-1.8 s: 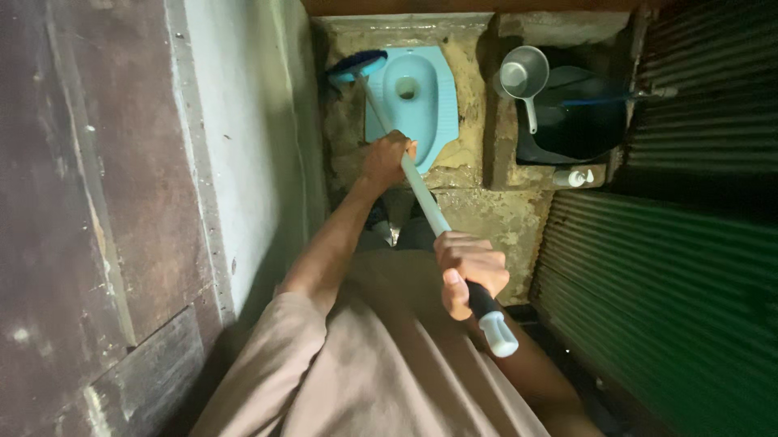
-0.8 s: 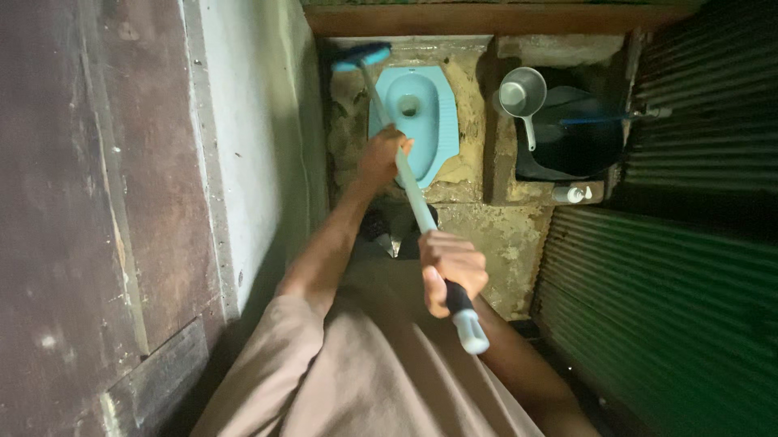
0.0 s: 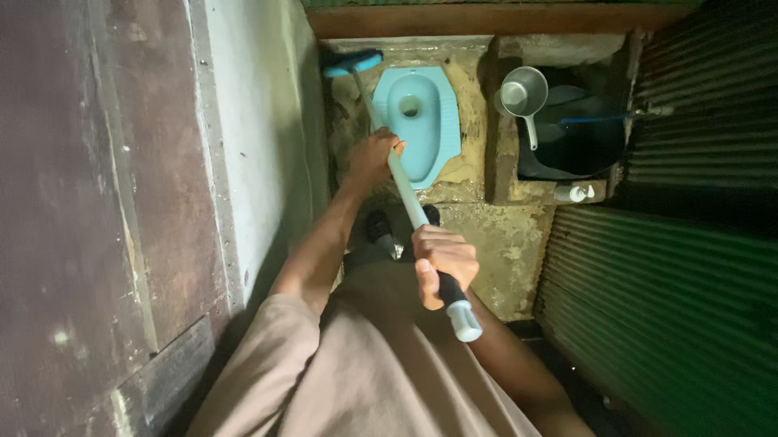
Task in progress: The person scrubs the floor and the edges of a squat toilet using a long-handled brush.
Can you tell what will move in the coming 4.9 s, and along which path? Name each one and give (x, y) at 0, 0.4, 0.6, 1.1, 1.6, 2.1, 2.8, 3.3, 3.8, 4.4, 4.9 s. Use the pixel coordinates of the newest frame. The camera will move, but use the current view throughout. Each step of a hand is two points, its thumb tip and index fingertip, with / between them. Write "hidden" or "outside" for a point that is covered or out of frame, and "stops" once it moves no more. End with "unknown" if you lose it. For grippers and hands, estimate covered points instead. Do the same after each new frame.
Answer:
long-handled blue scrub brush: (402, 182) (404, 181) (406, 182) (409, 180) (412, 180) (423, 180) (443, 180) (452, 185) (453, 187) (458, 186) (446, 185)
left hand: (403, 145)/(394, 151) (404, 143)/(396, 147) (405, 141)/(398, 145) (406, 139)/(396, 145) (409, 139)/(401, 144) (418, 144)/(413, 146) (437, 145)/(425, 153) (440, 146)/(429, 155) (439, 150)/(431, 157) (443, 150)/(434, 163) (438, 149)/(427, 158)
right hand: (422, 258)/(430, 272) (427, 255)/(436, 268) (431, 257)/(435, 270) (433, 255)/(442, 269) (437, 257)/(445, 271) (470, 256)/(475, 269) (486, 256)/(497, 270) (500, 260)/(519, 273) (509, 262)/(526, 272) (521, 260)/(537, 271) (505, 255)/(518, 273)

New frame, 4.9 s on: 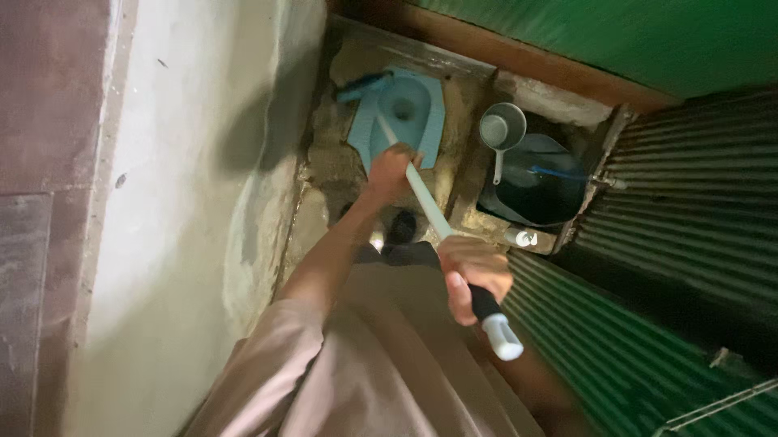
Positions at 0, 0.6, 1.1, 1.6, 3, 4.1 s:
long-handled blue scrub brush: (421, 191) (404, 180) (384, 161) (389, 168) (379, 158) (386, 172)
left hand: (422, 158)/(410, 163) (413, 151)/(401, 155) (395, 129)/(385, 133) (400, 138)/(389, 141) (395, 124)/(378, 130) (396, 141)/(387, 144)
right hand: (455, 270)/(461, 291) (422, 261)/(430, 278) (384, 225)/(386, 241) (399, 247)/(401, 261) (381, 214)/(377, 234) (395, 254)/(403, 271)

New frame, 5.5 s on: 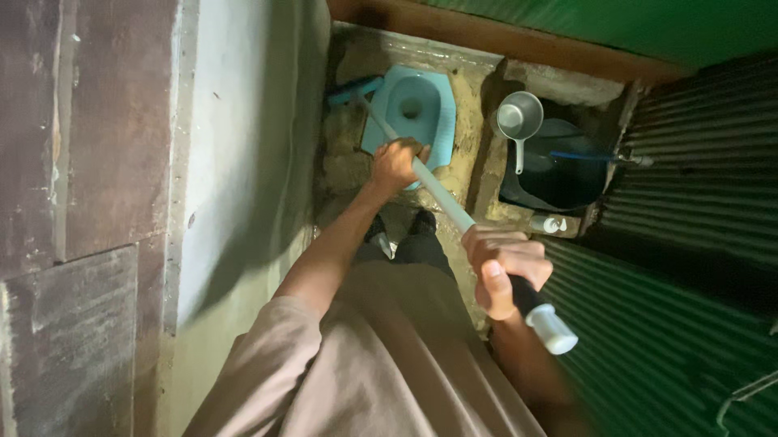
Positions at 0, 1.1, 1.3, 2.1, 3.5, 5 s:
long-handled blue scrub brush: (433, 185) (425, 186) (423, 183) (421, 185) (443, 197) (467, 192)
left hand: (428, 148)/(419, 149) (417, 153)/(409, 152) (418, 145)/(409, 151) (416, 152)/(407, 154) (429, 162)/(418, 173) (445, 156)/(437, 162)
right hand: (489, 262)/(489, 277) (474, 261)/(484, 277) (463, 263)/(468, 279) (458, 265)/(466, 281) (520, 264)/(516, 285) (555, 246)/(553, 261)

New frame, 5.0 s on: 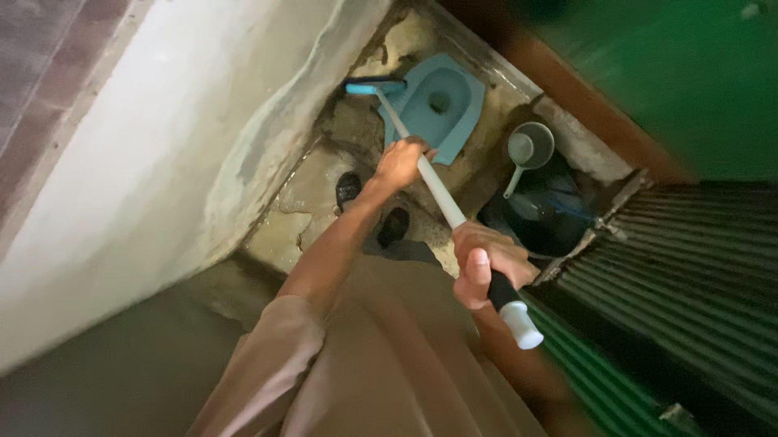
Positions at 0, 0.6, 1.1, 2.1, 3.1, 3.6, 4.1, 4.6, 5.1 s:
long-handled blue scrub brush: (434, 183) (419, 176) (415, 180) (403, 184) (398, 181) (412, 181) (424, 167) (431, 170) (433, 173)
left hand: (433, 151)/(424, 153) (425, 152)/(417, 151) (422, 159)/(411, 157) (412, 165)/(398, 162) (401, 171)/(401, 158) (419, 159)/(405, 160) (431, 140)/(419, 140) (433, 144)/(424, 143) (432, 142)/(421, 148)
right hand: (482, 248)/(473, 268) (429, 244)/(437, 262) (430, 245)/(432, 264) (407, 245)/(412, 269) (400, 245)/(413, 272) (435, 254)/(442, 277) (437, 243)/(446, 263) (456, 247)/(462, 263) (477, 241)/(484, 261)

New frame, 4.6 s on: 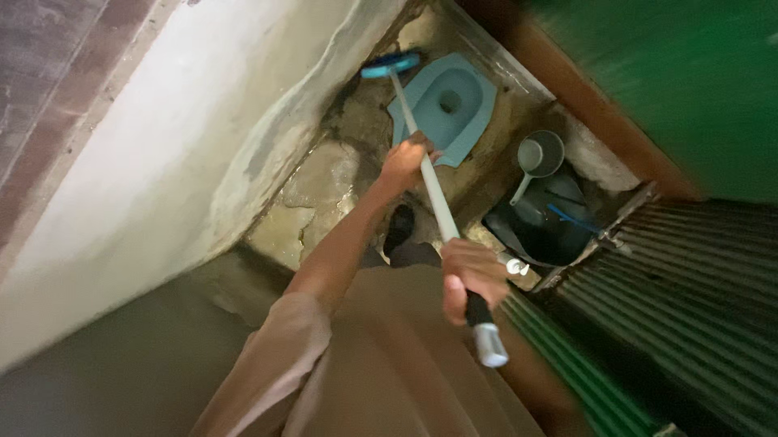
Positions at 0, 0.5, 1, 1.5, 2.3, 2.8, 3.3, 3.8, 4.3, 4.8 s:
long-handled blue scrub brush: (434, 187) (436, 191) (440, 185) (443, 195) (447, 201) (443, 206) (438, 210) (436, 216) (432, 217) (426, 212)
left hand: (438, 156)/(429, 155) (437, 156)/(425, 160) (447, 150)/(431, 154) (447, 157)/(439, 159) (444, 161)/(434, 162) (436, 165)/(427, 168) (430, 170)/(422, 171) (428, 183)/(424, 178) (431, 181)/(422, 181) (423, 174)/(414, 178)
right hand: (453, 277)/(457, 289) (473, 274)/(479, 291) (462, 275)/(475, 290) (471, 288)/(478, 301) (483, 297)/(490, 309) (485, 294)/(490, 305) (486, 295)/(491, 310) (476, 301)/(479, 318) (465, 303)/(472, 320) (459, 293)/(460, 310)

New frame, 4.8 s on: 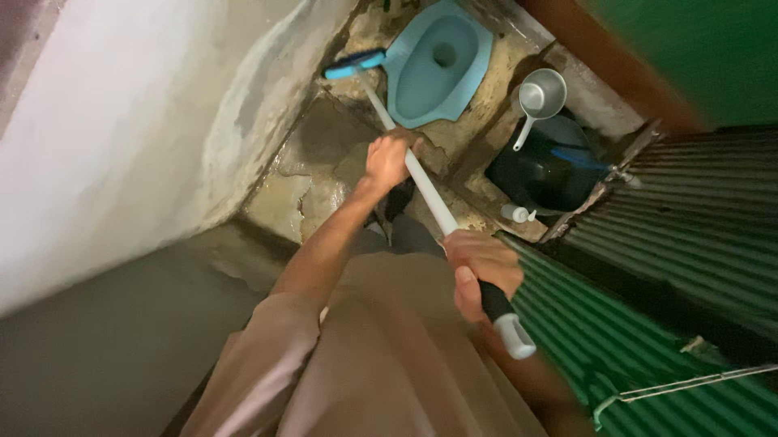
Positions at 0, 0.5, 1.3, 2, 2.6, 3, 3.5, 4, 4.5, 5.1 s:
left hand: (419, 143)/(410, 149) (424, 147)/(418, 151) (420, 137)/(413, 137) (423, 131)/(416, 130) (416, 136)/(408, 137) (414, 141)/(405, 143) (414, 156)/(406, 154) (418, 154)/(401, 164) (418, 156)/(406, 161) (421, 158)/(412, 164)
right hand: (463, 265)/(465, 282) (473, 272)/(473, 290) (469, 269)/(473, 282) (453, 260)/(463, 272) (453, 269)/(466, 281) (465, 267)/(478, 280) (459, 270)/(475, 285) (460, 283)/(483, 291) (459, 271)/(477, 287) (467, 284)/(477, 301)

